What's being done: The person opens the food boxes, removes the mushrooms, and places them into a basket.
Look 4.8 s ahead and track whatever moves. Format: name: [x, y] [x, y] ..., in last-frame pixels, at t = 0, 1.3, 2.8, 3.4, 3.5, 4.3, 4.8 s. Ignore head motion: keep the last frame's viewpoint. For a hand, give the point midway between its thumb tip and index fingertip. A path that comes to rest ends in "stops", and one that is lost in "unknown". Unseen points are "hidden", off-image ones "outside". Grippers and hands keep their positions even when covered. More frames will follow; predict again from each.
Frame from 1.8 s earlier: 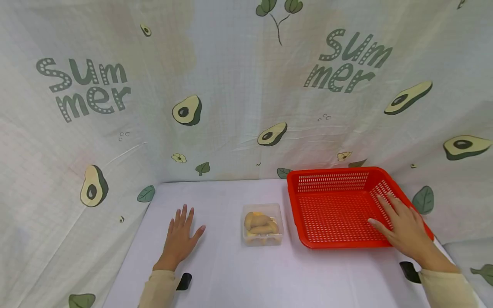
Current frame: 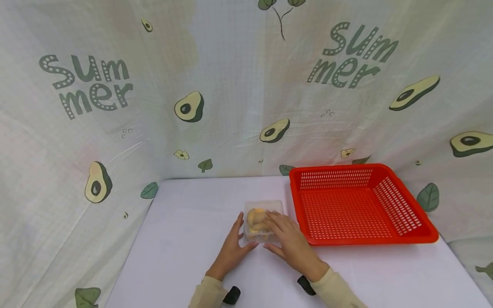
right hand: [265, 237] [261, 234] [261, 233] [258, 230] [259, 230] [263, 210] [265, 202]

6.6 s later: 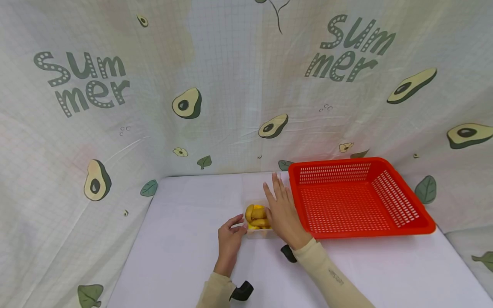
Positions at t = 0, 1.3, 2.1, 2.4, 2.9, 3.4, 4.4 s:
tan mushroom with long stem: [260, 222] [260, 222] [260, 223] [260, 222] [262, 218] [271, 215] [313, 195]
right hand: [266, 198] [263, 220] [268, 223] [268, 224] [269, 220] [273, 216] [321, 201]

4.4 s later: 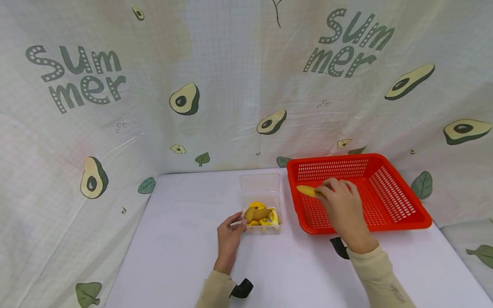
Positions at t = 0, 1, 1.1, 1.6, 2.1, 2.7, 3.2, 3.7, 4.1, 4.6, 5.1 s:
tan mushroom with long stem: [311, 192] [356, 193] [357, 193] [361, 200] [364, 208] stops
tan mushroom with round cap: [257, 215] [257, 215] [257, 215] [257, 215] [257, 215] [257, 215] [256, 214] [256, 215] [257, 215] [259, 213] [280, 200]
right hand: [320, 198] [367, 198] [369, 199] [343, 200] [299, 207] [272, 216] [267, 219] [266, 219] [265, 219] [269, 213] [290, 205]

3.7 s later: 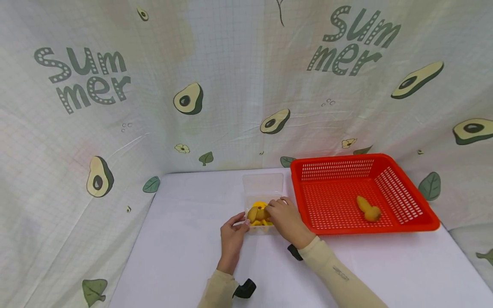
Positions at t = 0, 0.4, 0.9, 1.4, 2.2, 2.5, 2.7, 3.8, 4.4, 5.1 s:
tan mushroom with round cap: [258, 215] [259, 215] [261, 212] [282, 200] [336, 194] [351, 195] [358, 198] [341, 183] [338, 179] [338, 179]
right hand: [269, 219] [268, 219] [272, 213] [293, 205] [351, 202] [368, 203] [376, 206] [327, 208] [288, 215] [263, 219]

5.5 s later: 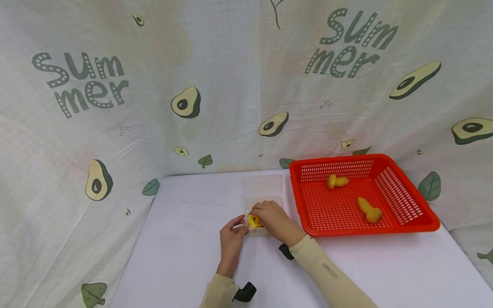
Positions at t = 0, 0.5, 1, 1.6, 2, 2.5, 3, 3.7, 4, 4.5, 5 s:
yellow mushroom with white-gilled cap: hidden hidden hidden [253, 212] [256, 217] [261, 217] [299, 208] [352, 202] [359, 204] [350, 217] [350, 217]
right hand: [255, 222] [252, 222] [252, 222] [255, 221] [256, 221] [266, 215] [305, 209] [361, 204] [369, 204] [348, 207] [299, 211]

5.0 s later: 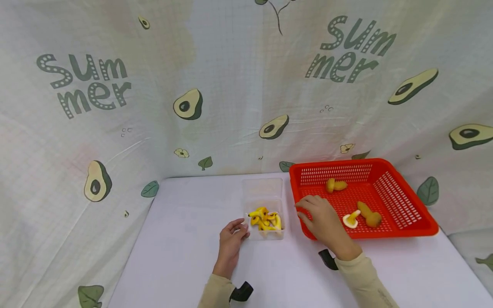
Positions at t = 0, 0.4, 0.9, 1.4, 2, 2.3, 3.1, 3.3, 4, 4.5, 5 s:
yellow mushroom with dark-tipped stem: [257, 214] [257, 214] [257, 214] [257, 214] [261, 212] [272, 206] [309, 198] [318, 197] [341, 196] [347, 198] [335, 207]
right hand: [299, 214] [276, 219] [262, 218] [264, 218] [268, 219] [279, 215] [318, 207] [327, 206] [351, 205] [357, 204] [329, 210]

